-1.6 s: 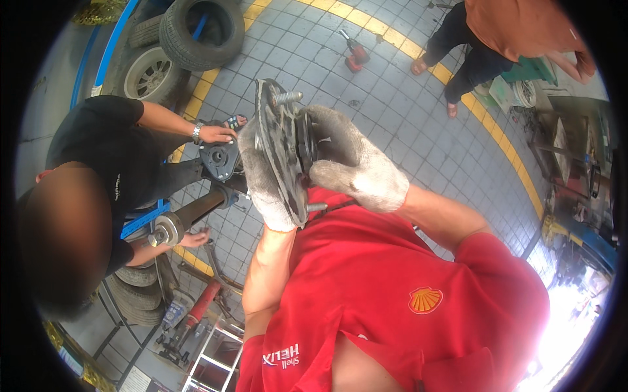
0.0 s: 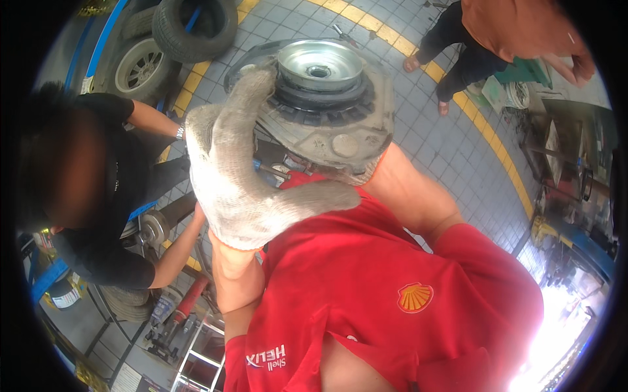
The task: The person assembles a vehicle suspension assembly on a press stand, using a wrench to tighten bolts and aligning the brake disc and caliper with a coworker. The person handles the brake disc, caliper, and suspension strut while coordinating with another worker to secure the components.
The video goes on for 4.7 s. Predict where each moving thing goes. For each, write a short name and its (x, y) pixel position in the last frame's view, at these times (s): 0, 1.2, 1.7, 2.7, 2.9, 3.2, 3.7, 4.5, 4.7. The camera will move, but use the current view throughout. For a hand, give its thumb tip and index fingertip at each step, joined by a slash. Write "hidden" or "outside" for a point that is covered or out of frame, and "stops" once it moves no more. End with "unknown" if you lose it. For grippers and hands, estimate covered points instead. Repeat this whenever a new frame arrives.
worn grey strut mount with bearing: (314, 106) (274, 97) (288, 143) (352, 138) (351, 134) (350, 140) (340, 164) (340, 173) (336, 169)
left hand: (324, 174)/(256, 84) (263, 138)/(231, 97) (284, 183)/(235, 145) (242, 210)/(240, 205) (251, 208)/(251, 204) (250, 198)/(249, 189) (246, 188)/(250, 185) (299, 204)/(296, 204) (301, 216)/(297, 215)
right hand: (316, 67)/(277, 67) (299, 135)/(303, 88) (306, 170)/(298, 108) (351, 138)/(348, 135) (351, 137)/(350, 135) (350, 140)/(348, 143) (338, 169)/(338, 174) (343, 169)/(348, 174) (337, 167)/(347, 176)

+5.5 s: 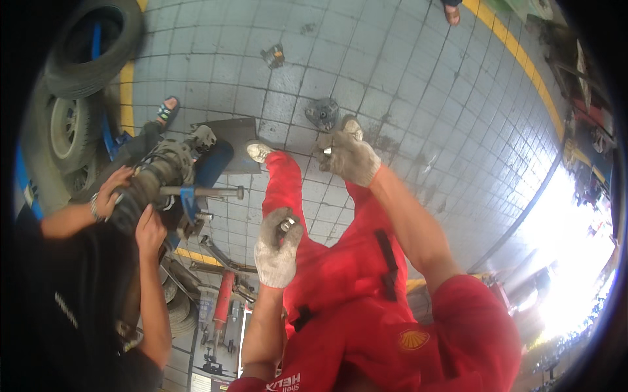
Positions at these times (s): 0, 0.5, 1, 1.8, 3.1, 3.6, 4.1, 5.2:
black strut top mount: (126, 213) (126, 213) (126, 213) (126, 213) (126, 213) (126, 213) (126, 213) (127, 244)
small silver nut: (287, 224) (250, 311) (227, 305) (220, 293) (201, 296) (200, 278) hidden hidden
small silver nut: (327, 151) (275, 268) (192, 280) hidden hidden hidden hidden hidden
left hand: (297, 229)/(286, 211) (265, 317)/(243, 296) (235, 311)/(220, 293) (223, 295)/(213, 285) (205, 298)/(193, 287) (218, 283)/(194, 262) (162, 226)/(153, 219) (121, 244)/(121, 259)
right hand: (337, 135)/(321, 139) (277, 287)/(251, 250) (194, 293)/(188, 265) (128, 206)/(127, 193) (150, 257)/(156, 236) (195, 285)/(211, 273) (198, 192)/(210, 194) (294, 123)/(293, 124)

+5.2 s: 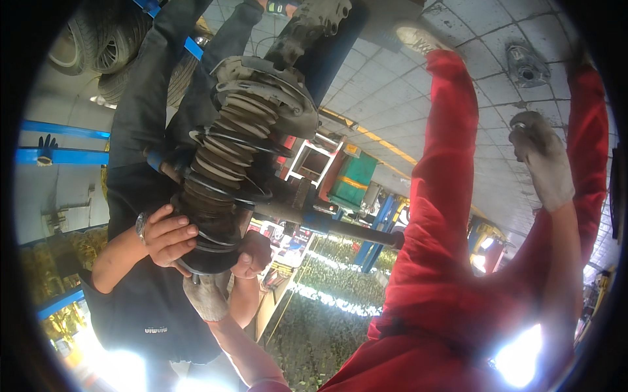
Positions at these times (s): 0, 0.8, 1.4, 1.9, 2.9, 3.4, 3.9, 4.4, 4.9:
black strut top mount: (208, 259) (207, 267) (206, 266) (205, 265) (211, 247) (213, 216) (217, 167) (202, 167) (187, 167)
small silver nut: hidden hidden hidden hidden hidden (479, 156) (189, 280) hidden hidden
left hand: (199, 261)/(196, 250) (207, 267)/(197, 258) (246, 270)/(212, 253) (208, 267)/(199, 256) (221, 258)/(206, 244) (222, 241)/(217, 228) (220, 222)/(216, 198) (150, 152)/(159, 124) (128, 184)/(144, 151)
right hand: (518, 137)/(514, 129) (524, 140)/(520, 131) (521, 139)/(518, 129) (519, 134)/(516, 126) (515, 129)/(505, 119) (476, 178)/(467, 145) (198, 294)/(182, 265) (168, 255)/(155, 230) (173, 233)/(148, 203)

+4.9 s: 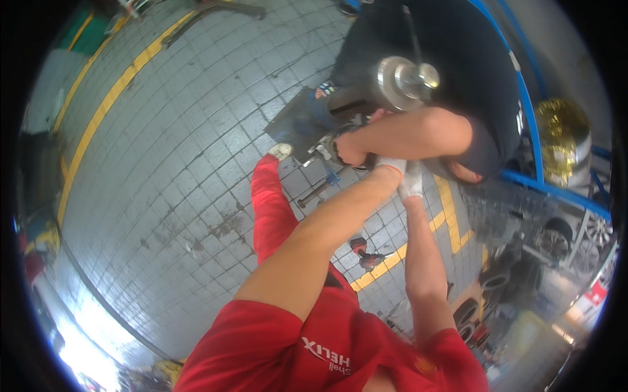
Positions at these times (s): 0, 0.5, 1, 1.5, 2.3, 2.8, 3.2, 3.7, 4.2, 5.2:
black strut top mount: (386, 147) (391, 143) (378, 148) (378, 149) (373, 147) (373, 149) (377, 151) (382, 150) (383, 150) (386, 162)
left hand: (408, 148)/(399, 133) (379, 149)/(380, 134) (358, 182)/(368, 157) (369, 165)/(368, 131) (373, 162)/(363, 131) (371, 165)/(365, 137) (377, 166)/(366, 136) (381, 167)/(369, 136) (375, 176)/(376, 150) (367, 184)/(354, 164)
right hand: (393, 161)/(403, 145) (388, 163)/(390, 153) (388, 158)/(390, 152) (394, 152)/(395, 144) (382, 128)/(384, 119) (381, 130)/(384, 120) (390, 128)/(391, 121) (404, 157)/(402, 152) (389, 159)/(394, 154) (393, 158)/(396, 158)

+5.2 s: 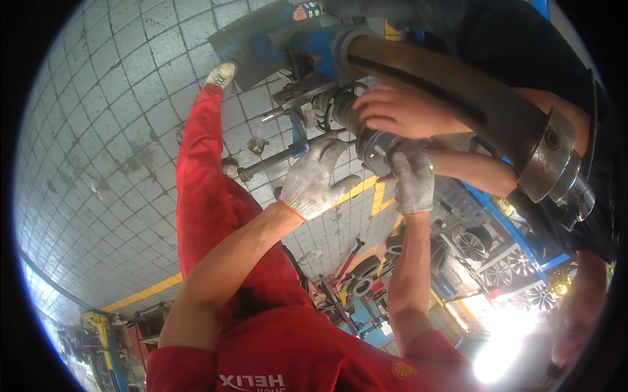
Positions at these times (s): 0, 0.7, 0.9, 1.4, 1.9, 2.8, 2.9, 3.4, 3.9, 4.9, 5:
black strut top mount: (383, 152) (388, 146) (389, 143) (379, 142) (362, 146) (387, 150) (388, 150) (387, 143) (390, 138) (416, 165) (414, 163)
left hand: (355, 180)/(342, 143) (339, 101)/(310, 95) (337, 96)/(317, 97) (327, 91)/(310, 97) (319, 90)/(304, 98) (384, 153)/(360, 113) (386, 156)/(360, 109) (378, 144)/(359, 107) (377, 142)/(358, 108) (377, 151)/(396, 134) (381, 154)/(394, 134)
right hand: (396, 154)/(396, 151) (394, 152)/(395, 152) (391, 151)/(391, 152) (377, 155)/(379, 153) (374, 153)/(378, 146) (398, 155)/(396, 152) (399, 156)/(396, 151) (398, 153)/(395, 143) (391, 141)/(388, 139) (350, 212)/(341, 196) (346, 211)/(337, 195)

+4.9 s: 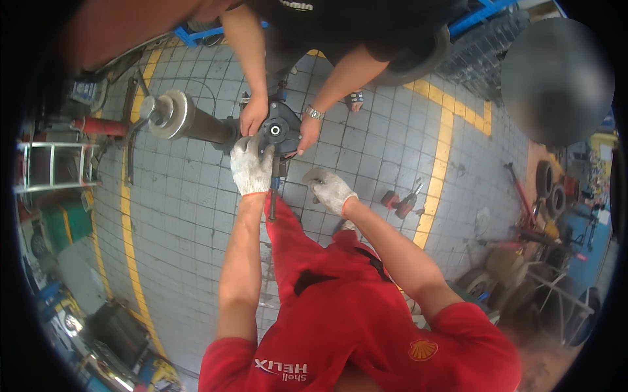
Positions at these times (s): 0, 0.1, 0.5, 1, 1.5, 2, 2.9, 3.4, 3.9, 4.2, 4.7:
black strut top mount: (276, 130) (278, 130) (274, 125) (244, 129) (255, 118) (275, 140) hidden hidden hidden hidden hidden
small silver nut: hidden hidden hidden hidden hidden hidden (351, 284) hidden hidden hidden (164, 375)
left hand: (271, 149)/(259, 136) (276, 146)/(268, 132) (267, 136)/(259, 134) (244, 115)/(236, 104) (247, 116)/(236, 112) (289, 182)/(290, 178) (348, 294)/(343, 283) (271, 335)/(281, 324) (200, 376)/(200, 364) (173, 367)/(174, 358) (164, 376)/(162, 374)
right hand: (311, 184)/(305, 181) (307, 186)/(301, 183) (315, 200)/(311, 198) (360, 231)/(357, 229) (375, 233)/(371, 232) (376, 227)/(372, 220) (352, 285)/(344, 276) (279, 336)/(273, 329) (209, 371)/(201, 367) (179, 369)/(175, 365) (150, 379)/(150, 377)

